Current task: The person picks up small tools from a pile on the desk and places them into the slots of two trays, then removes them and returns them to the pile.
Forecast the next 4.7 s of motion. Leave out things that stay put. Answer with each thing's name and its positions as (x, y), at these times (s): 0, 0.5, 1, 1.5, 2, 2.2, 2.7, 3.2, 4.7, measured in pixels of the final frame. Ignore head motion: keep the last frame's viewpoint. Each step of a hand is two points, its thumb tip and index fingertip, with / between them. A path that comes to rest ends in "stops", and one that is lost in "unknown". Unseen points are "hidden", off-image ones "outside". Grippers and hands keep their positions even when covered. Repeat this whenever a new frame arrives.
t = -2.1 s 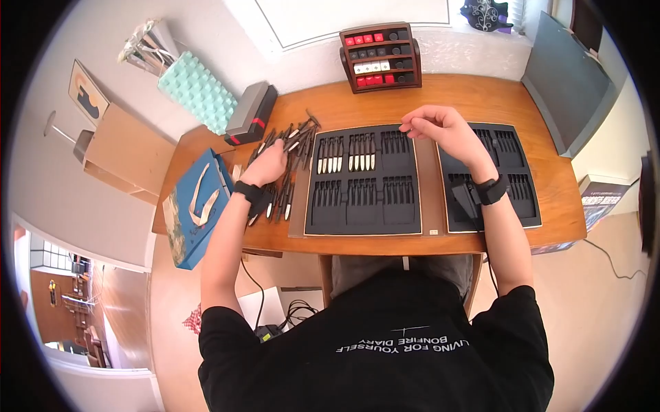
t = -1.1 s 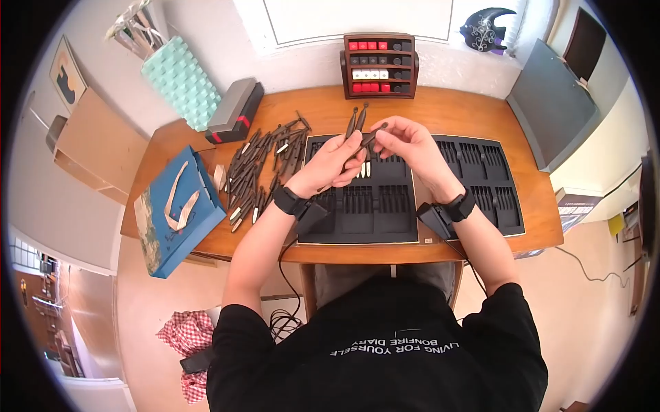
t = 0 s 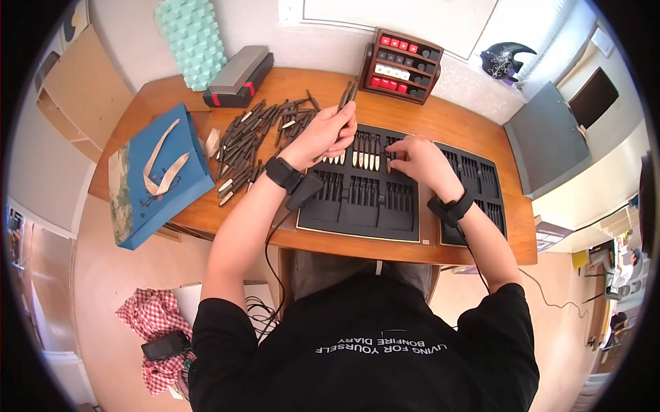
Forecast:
small dark tool with white tip: (344, 98) (347, 100) (369, 117) (406, 142) (395, 162) stops
small dark tool with white tip: (352, 96) (354, 100) (378, 117) (362, 118) (363, 118) (363, 118) (363, 120) (364, 121) (398, 118)
left hand: (352, 105)/(346, 127) (354, 106)/(348, 129) (368, 126)/(360, 147) (368, 126)/(353, 147) (368, 127)/(353, 148) (368, 127)/(353, 148) (369, 128)/(354, 149) (370, 129)/(356, 149) (376, 143)/(363, 160)
right hand: (397, 161)/(393, 150) (393, 165)/(390, 150) (391, 123)/(383, 125) (409, 128)/(404, 127) (397, 158)/(401, 149) (396, 161)/(402, 149) (401, 164)/(397, 150) (397, 169)/(396, 149) (410, 105)/(409, 109)

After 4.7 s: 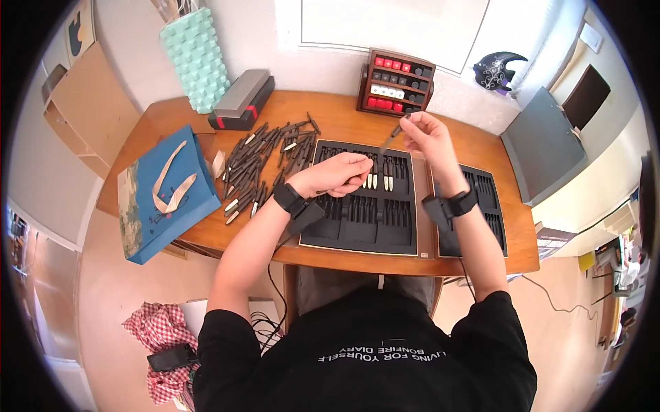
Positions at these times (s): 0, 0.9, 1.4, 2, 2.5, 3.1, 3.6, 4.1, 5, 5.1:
small dark tool with white tip: (391, 138) (396, 176) stops
small dark tool with white tip: hidden hidden hidden (365, 181) (376, 180) (406, 179) stops
left hand: (371, 163)/(360, 179) (370, 162)/(360, 178) (370, 162)/(360, 178) (364, 155)/(371, 157) (366, 147)/(374, 141) (362, 144)/(368, 148) (362, 146)/(368, 150) (363, 147)/(368, 152) (267, 186)/(253, 174) (266, 187)/(253, 175)
right hand: (403, 124)/(402, 128) (402, 182)/(398, 170) (401, 185)/(396, 166) (388, 164)/(384, 160) (374, 167)/(374, 166) (405, 169)/(410, 169) (408, 184)/(407, 164) (408, 184)/(409, 168) (438, 162)/(431, 159) (439, 162)/(432, 159)

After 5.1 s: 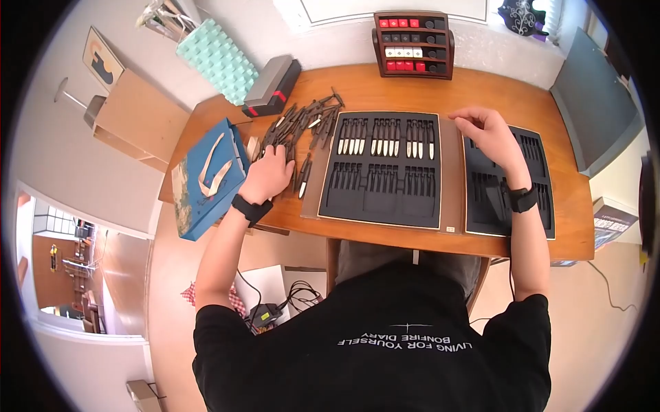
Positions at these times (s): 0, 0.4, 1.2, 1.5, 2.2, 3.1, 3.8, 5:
small dark tool with white tip: hidden hidden (295, 98) (343, 96) (353, 109) (404, 124) (418, 141) (411, 142)
small dark tool with white tip: hidden hidden hidden (346, 89) (357, 101) (358, 106) (357, 105) (366, 101)
left hand: (291, 164)/(280, 154) (286, 145)/(282, 135) (285, 95)/(289, 95) (335, 92)/(341, 92) (345, 98)/(353, 104) (350, 103)/(358, 112) (348, 100)/(355, 110) (336, 98)/(343, 105)
right hand: (459, 121)/(454, 119) (459, 123)/(455, 120) (459, 122)/(454, 120) (447, 111)/(444, 110) (372, 120)/(367, 124) (406, 114)/(412, 121) (430, 138)/(432, 130) (376, 82)/(372, 88)

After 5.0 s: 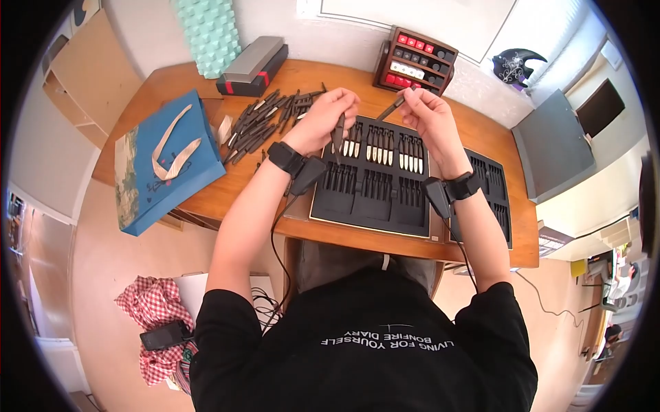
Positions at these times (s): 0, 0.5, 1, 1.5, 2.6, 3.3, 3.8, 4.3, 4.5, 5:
small dark tool with white tip: (392, 108) (338, 176) (332, 183) (334, 195) (324, 191) stops
small dark tool with white tip: hidden hidden hidden hidden hidden hidden hidden (349, 143) (355, 146) (350, 179)
left hand: (357, 96)/(360, 104) (338, 84)/(343, 90) (339, 85)/(345, 91) (340, 85)/(346, 92) (342, 86)/(347, 93) (342, 87)/(347, 93) (348, 91)/(353, 99) (360, 106)/(363, 116) (355, 101)/(359, 112) (349, 95)/(354, 104)
right hand: (408, 94)/(400, 98) (344, 157)/(337, 153) (346, 174)/(340, 164) (345, 200)/(336, 185) (346, 210)/(330, 195) (344, 214)/(331, 194) (339, 194)/(332, 189) (341, 140)/(353, 132) (353, 146)/(354, 134) (349, 163)/(348, 163)

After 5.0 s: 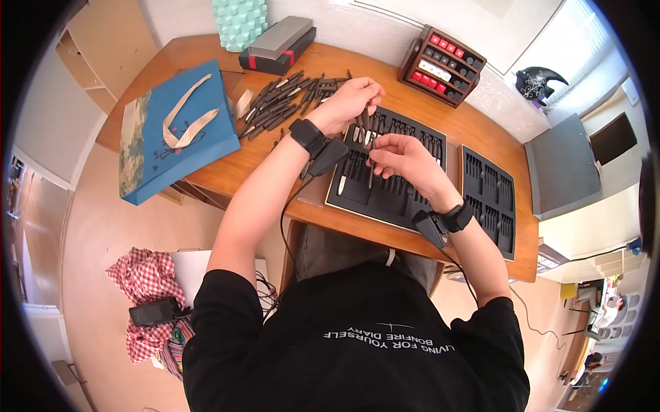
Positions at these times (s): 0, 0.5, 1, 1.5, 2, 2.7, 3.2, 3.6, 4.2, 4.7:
small dark tool with white tip: (371, 170) (352, 175) stops
small dark tool with white tip: hidden hidden hidden hidden (383, 126) (379, 143) (364, 175) (356, 179) stops
small dark tool with white tip: hidden hidden hidden hidden (367, 148) (370, 154) (371, 133) (372, 135) (371, 135) (374, 124)
left hand: (379, 86)/(383, 95) (379, 86)/(383, 95) (380, 87)/(383, 96) (384, 86)/(386, 97) (395, 95)/(392, 109) (408, 109)/(389, 122) (391, 77)/(379, 96) (393, 79)/(381, 97) (395, 80)/(384, 99) (396, 86)/(386, 107)
right hand: (373, 153)/(370, 153) (358, 164)/(356, 152) (370, 192)/(359, 174) (374, 167)/(369, 164) (391, 128)/(389, 119) (382, 131)/(391, 124) (372, 157)/(370, 151) (377, 164)/(381, 158) (377, 176)/(373, 173) (375, 134)/(377, 129)

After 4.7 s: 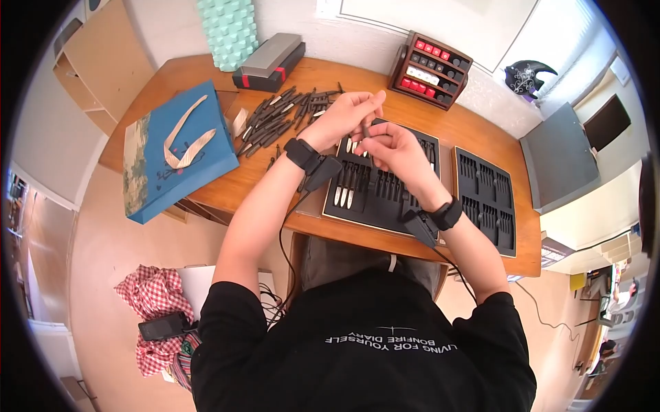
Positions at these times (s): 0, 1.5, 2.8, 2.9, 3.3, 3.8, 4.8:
small dark tool with white tip: (364, 134) (357, 191) stops
bunch of small dark tools: hidden hidden hidden hidden hidden (281, 134) (299, 105)
right hand: (365, 144)/(367, 139) (374, 215)/(361, 190) (351, 217)/(364, 195) (353, 218)/(366, 197) (360, 212)/(365, 200) (370, 195)/(368, 196) (424, 182)/(418, 177)

